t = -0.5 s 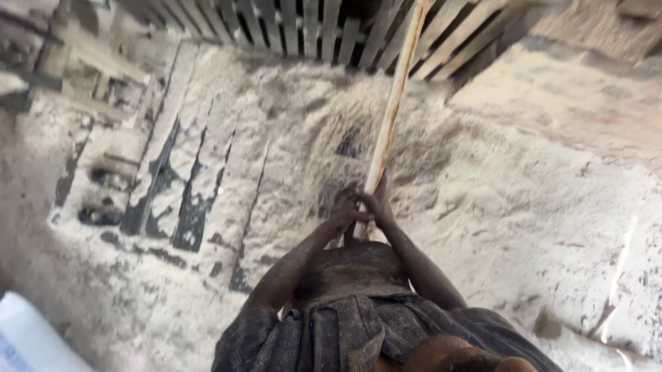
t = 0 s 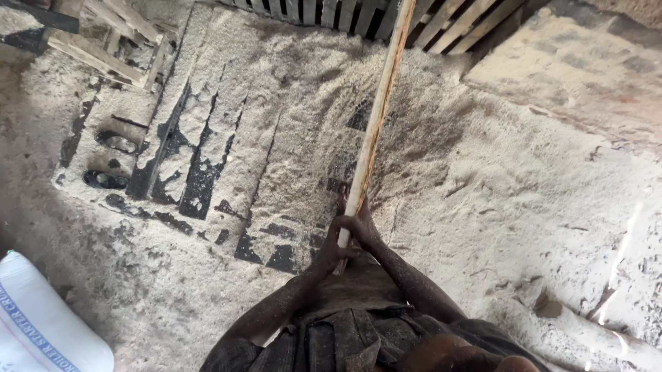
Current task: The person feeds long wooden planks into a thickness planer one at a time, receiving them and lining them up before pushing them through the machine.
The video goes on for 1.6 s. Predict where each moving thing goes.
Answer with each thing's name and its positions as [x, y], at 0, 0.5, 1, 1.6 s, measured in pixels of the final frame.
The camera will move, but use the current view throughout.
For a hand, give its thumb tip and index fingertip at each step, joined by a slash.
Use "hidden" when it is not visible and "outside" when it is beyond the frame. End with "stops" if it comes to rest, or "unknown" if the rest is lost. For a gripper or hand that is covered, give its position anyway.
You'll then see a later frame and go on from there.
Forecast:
long narrow pale wooden plank: [373, 134] [390, 140] [401, 122] [424, 12]
left hand: [359, 253]/[347, 220] [352, 283]/[352, 247] [364, 262]/[361, 237] [384, 149]/[380, 94]
right hand: [340, 221]/[353, 192] [346, 246]/[362, 220] [354, 224]/[378, 196] [375, 108]/[396, 84]

